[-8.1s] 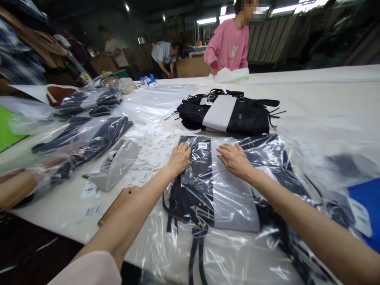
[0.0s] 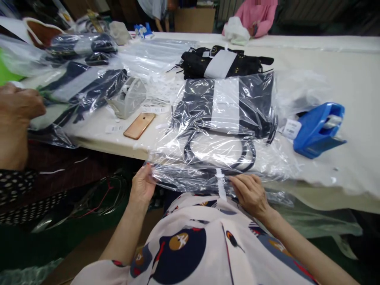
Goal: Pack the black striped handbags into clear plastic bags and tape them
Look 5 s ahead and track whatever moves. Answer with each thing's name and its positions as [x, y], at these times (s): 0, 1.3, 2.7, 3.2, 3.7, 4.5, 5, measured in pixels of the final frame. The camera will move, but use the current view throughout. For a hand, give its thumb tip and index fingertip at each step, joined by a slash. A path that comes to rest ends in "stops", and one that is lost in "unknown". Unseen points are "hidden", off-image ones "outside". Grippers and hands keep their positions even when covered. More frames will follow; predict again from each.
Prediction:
left hand: [153, 166]/[152, 166] [216, 163]/[212, 160] [134, 190]/[139, 186] [136, 176]/[144, 178] [145, 177]/[147, 180] [188, 125]/[182, 128] [213, 127]/[215, 127]
right hand: [235, 186]/[228, 180] [221, 193]/[215, 177] [213, 182]/[208, 170] unknown

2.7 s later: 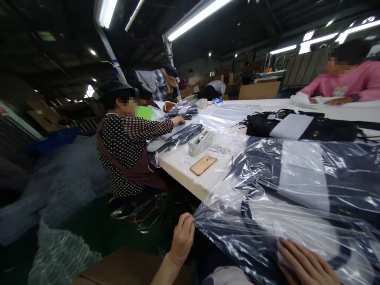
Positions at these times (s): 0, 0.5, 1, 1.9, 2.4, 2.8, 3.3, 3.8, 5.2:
black striped handbag in clear plastic bag: [303, 194] [294, 188] [296, 186] [304, 186] [302, 185] [297, 185] stops
left hand: [191, 221]/[196, 220] [195, 208]/[198, 213] [201, 213]/[201, 218] [259, 181]/[251, 181] [286, 190]/[288, 190] [287, 218]/[290, 205] [291, 223]/[291, 206] [292, 223]/[290, 205] [282, 213]/[290, 212]

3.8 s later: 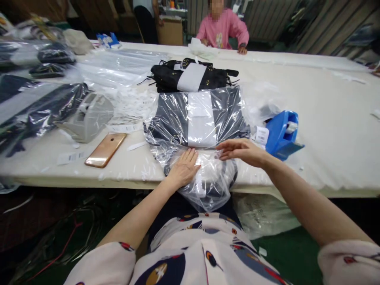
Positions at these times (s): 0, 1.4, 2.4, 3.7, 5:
strip of clear tape: hidden hidden hidden [227, 154] [190, 146]
left hand: [199, 166]/[198, 153] [193, 163]/[197, 159] [187, 163]/[196, 158] [190, 165]/[196, 158] [192, 164]/[195, 160]
right hand: [226, 157]/[220, 152] [194, 149]/[198, 151] [290, 135]/[293, 138] [234, 157]/[233, 159] [195, 146]/[197, 148]

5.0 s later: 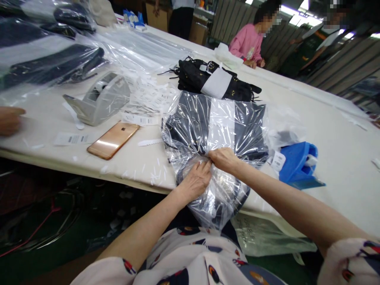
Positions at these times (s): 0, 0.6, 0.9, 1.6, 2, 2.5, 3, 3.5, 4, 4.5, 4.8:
black striped handbag in clear plastic bag: [218, 142] [219, 144] [218, 143] [219, 144] [221, 147] [225, 147] [225, 148] [223, 148] [218, 146] [221, 147] [222, 148]
strip of clear tape: [206, 155] [207, 155] [209, 152] [219, 149] hidden hidden hidden hidden hidden hidden hidden
left hand: [207, 177]/[209, 172] [208, 178]/[209, 177] [207, 177]/[210, 176] [207, 178]/[210, 176] [206, 174]/[212, 175] [208, 200]/[213, 194] [207, 204]/[213, 195] [208, 201]/[215, 192] [205, 198]/[218, 194] stops
right hand: [213, 158]/[213, 159] [211, 156]/[214, 155] [211, 157]/[214, 149] [223, 145]/[222, 144] [219, 171]/[213, 164] [214, 175]/[210, 170] [229, 205]/[223, 204] [216, 204]/[209, 202] [335, 180]/[335, 179] [324, 174]/[326, 176] [319, 189]/[311, 191]

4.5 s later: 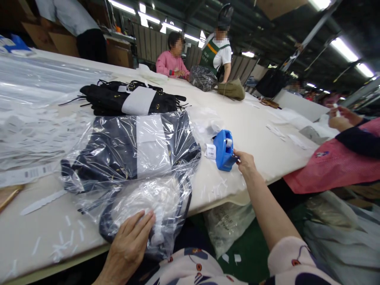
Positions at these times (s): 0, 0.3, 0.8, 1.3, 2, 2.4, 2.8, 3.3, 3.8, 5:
strip of clear tape: hidden [232, 165] [160, 201] [139, 208] [159, 195] hidden hidden hidden hidden hidden
left hand: [144, 231]/[158, 218] [144, 231]/[158, 218] [146, 234]/[155, 221] [145, 237]/[154, 221] [145, 235]/[156, 222] [132, 253]/[135, 245] [159, 247]/[158, 240] [161, 247]/[159, 243] [162, 245]/[158, 251] [156, 255]/[155, 255]
right hand: [234, 152]/[237, 153] [235, 165]/[234, 168] [164, 201]/[168, 203] [140, 205]/[148, 206] [161, 195]/[160, 195] [162, 215]/[158, 212] [168, 221]/[161, 217] [167, 258]/[175, 243] [168, 254]/[180, 233] [153, 271]/[152, 266]

